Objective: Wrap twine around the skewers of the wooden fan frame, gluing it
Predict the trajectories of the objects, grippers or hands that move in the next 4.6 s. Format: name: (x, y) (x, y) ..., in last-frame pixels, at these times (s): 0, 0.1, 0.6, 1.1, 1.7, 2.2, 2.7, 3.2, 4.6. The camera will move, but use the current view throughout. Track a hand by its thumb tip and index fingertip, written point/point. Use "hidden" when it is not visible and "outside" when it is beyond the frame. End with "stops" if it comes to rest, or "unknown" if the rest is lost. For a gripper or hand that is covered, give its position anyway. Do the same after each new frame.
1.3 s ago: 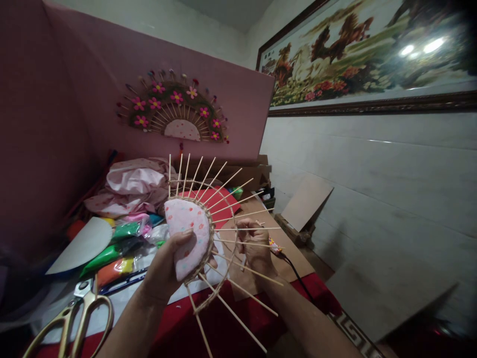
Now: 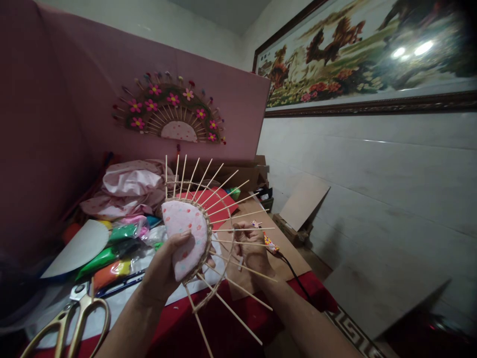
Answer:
wooden skewer fan frame with pink dotted base: (200, 235) (200, 235) (197, 235) (193, 234) (197, 236) (201, 244) (201, 254) (198, 255) (199, 249)
jute twine: (233, 234) (233, 234) (231, 235) (227, 231) (234, 236) (238, 237) (239, 242) (234, 245) (231, 242)
left hand: (192, 236)/(205, 240) (193, 235)/(205, 239) (189, 234)/(203, 238) (183, 233)/(199, 240) (188, 238)/(203, 245) (190, 239)/(202, 232) (190, 242)/(197, 241) (184, 236)/(190, 234) (186, 232)/(192, 229)
right hand: (234, 227)/(232, 236) (234, 227)/(232, 237) (235, 221)/(233, 227) (252, 205)/(254, 209) (261, 199)/(261, 203) (237, 214)/(233, 210) (233, 213)/(235, 220) (229, 226)/(230, 228) (250, 220)/(242, 208)

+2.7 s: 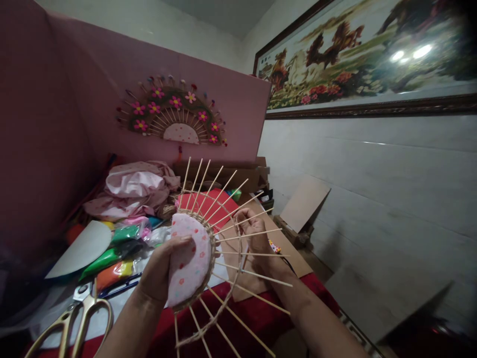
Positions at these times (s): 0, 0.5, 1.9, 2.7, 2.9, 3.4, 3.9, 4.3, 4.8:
wooden skewer fan frame with pink dotted base: (203, 255) (201, 255) (202, 250) (196, 243) (201, 247) (208, 251) stops
floral patterned hot glue gun: (273, 247) (273, 247) (273, 247) (296, 215) (302, 219) (265, 235) stops
jute twine: (241, 244) (236, 246) (234, 243) (226, 237) (231, 242) (237, 246) stops
left hand: (193, 243)/(200, 242) (187, 237)/(193, 235) (189, 233)/(195, 231) (179, 229)/(181, 226) (185, 231)/(192, 230) (195, 235)/(201, 237) stops
right hand: (235, 215)/(237, 221) (231, 227)/(232, 229) (253, 221)/(245, 209) (282, 218)/(283, 219) (293, 226)/(283, 225) (258, 247)/(263, 258) (257, 248)/(267, 265) (257, 247)/(268, 266) (257, 246)/(270, 269)

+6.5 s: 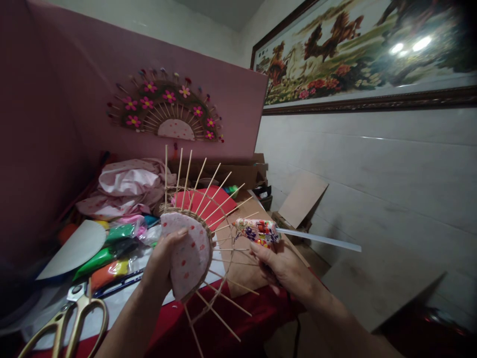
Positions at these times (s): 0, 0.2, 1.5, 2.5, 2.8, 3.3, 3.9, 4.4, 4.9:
wooden skewer fan frame with pink dotted base: (203, 249) (203, 248) (204, 248) (204, 248) (204, 249) (203, 248) (186, 240) (188, 245) (193, 252)
floral patterned hot glue gun: (259, 232) (260, 231) (259, 233) (257, 229) (257, 230) (260, 229) (264, 223) (270, 244) (270, 244)
jute twine: (233, 243) (233, 242) (233, 243) (232, 242) (232, 242) (231, 241) (218, 234) (223, 235) (230, 240)
left hand: (191, 233)/(199, 234) (190, 232)/(199, 232) (190, 232)/(197, 234) (191, 232)/(195, 233) (190, 231)/(195, 231) (190, 233)/(193, 233) (167, 225)/(168, 223) (170, 229)/(177, 225) (178, 232)/(186, 230)
right hand: (253, 243)/(263, 267) (253, 243)/(256, 260) (252, 245)/(260, 265) (250, 239)/(250, 254) (251, 241)/(250, 253) (253, 241)/(251, 253) (263, 227)/(264, 223) (251, 225)/(247, 214) (240, 214)/(240, 216)

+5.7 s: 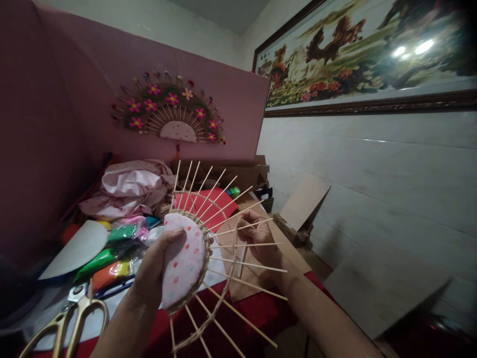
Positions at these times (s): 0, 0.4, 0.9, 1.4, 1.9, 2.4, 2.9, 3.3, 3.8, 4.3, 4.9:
wooden skewer fan frame with pink dotted base: (198, 257) (199, 256) (200, 256) (200, 257) (198, 257) (198, 258) (190, 257) (192, 258) (198, 266) stops
jute twine: (235, 245) (235, 245) (234, 244) (234, 246) (234, 246) (234, 248) (227, 238) (228, 238) (237, 247) stops
left hand: (185, 235)/(194, 237) (186, 236)/(193, 238) (185, 237)/(192, 237) (186, 236)/(193, 238) (185, 236)/(195, 236) (185, 236)/(196, 238) (178, 234)/(193, 235) (182, 236)/(190, 236) (188, 245)/(197, 247) (190, 243)/(193, 243) (186, 242)/(190, 241)
right hand: (238, 221)/(241, 225) (234, 221)/(237, 226) (231, 225)/(233, 227) (230, 227)/(233, 230) (232, 229)/(232, 229) (232, 229)/(230, 229) (240, 207)/(245, 209) (256, 193)/(261, 194) (244, 202)/(245, 206) (226, 220)/(228, 223) (236, 221)/(234, 222)

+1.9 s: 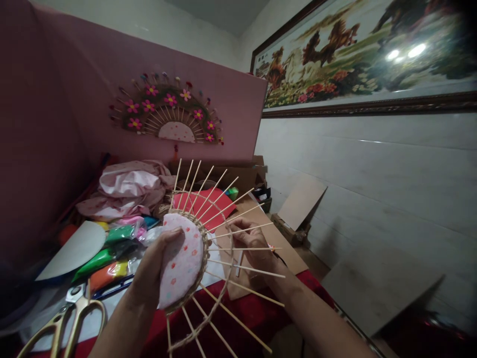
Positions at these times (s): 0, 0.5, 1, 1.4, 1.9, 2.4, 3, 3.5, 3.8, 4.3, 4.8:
wooden skewer fan frame with pink dotted base: (197, 257) (196, 258) (189, 256) (191, 258) (197, 265) (196, 268) (197, 268) (197, 269) (197, 269) (193, 266) (201, 267)
floral patterned hot glue gun: (270, 248) (270, 248) (270, 248) (270, 248) (270, 248) (270, 248) (270, 248) (270, 248) (270, 248) (254, 231) (298, 213)
jute twine: (232, 246) (232, 247) (225, 238) (227, 238) (235, 246) (235, 249) (233, 249) (232, 251) (232, 251) (227, 248) (232, 249)
left hand: (184, 235)/(193, 236) (183, 236)/(195, 238) (176, 234)/(192, 235) (180, 236)/(188, 236) (186, 244)/(196, 247) (189, 242)/(192, 243) (184, 242)/(189, 241) (189, 242)/(194, 243) (189, 241)/(194, 242) (185, 236)/(191, 236) (196, 238)/(197, 242)
right hand: (230, 229)/(230, 229) (230, 229)/(228, 229) (238, 207)/(243, 209) (254, 193)/(258, 194) (241, 202)/(243, 206) (225, 220)/(226, 223) (234, 220)/(232, 222) (234, 240)/(224, 231) (256, 206)/(243, 205) (252, 241)/(254, 234) (293, 227)/(282, 225)

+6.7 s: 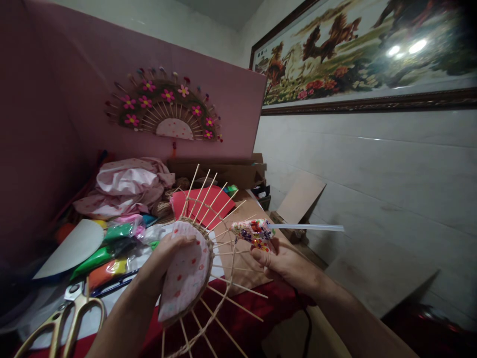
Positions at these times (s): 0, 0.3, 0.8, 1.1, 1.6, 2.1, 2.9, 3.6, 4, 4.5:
wooden skewer fan frame with pink dotted base: (202, 266) (202, 266) (201, 266) (202, 266) (193, 262) (188, 265) (193, 271) (197, 271) stops
floral patterned hot glue gun: (255, 233) (255, 233) (256, 232) (259, 230) (291, 204) (268, 242) stops
jute twine: (234, 249) (234, 249) (234, 249) (234, 249) (226, 244) (224, 247) (234, 247) (237, 250) stops
left hand: (198, 238)/(200, 240) (198, 239)/(200, 241) (198, 239)/(199, 239) (199, 239)/(200, 240) (185, 234)/(189, 234) (179, 236)/(185, 235) (186, 242)/(192, 242) (191, 242)/(197, 245) stops
right hand: (251, 250)/(256, 258) (252, 249)/(263, 259) (253, 248)/(265, 259) (255, 245)/(259, 257) (280, 213)/(277, 212) (250, 233)/(251, 230) (234, 216)/(236, 222) (232, 219)/(235, 224) (228, 221)/(233, 224) (232, 219)/(232, 222)

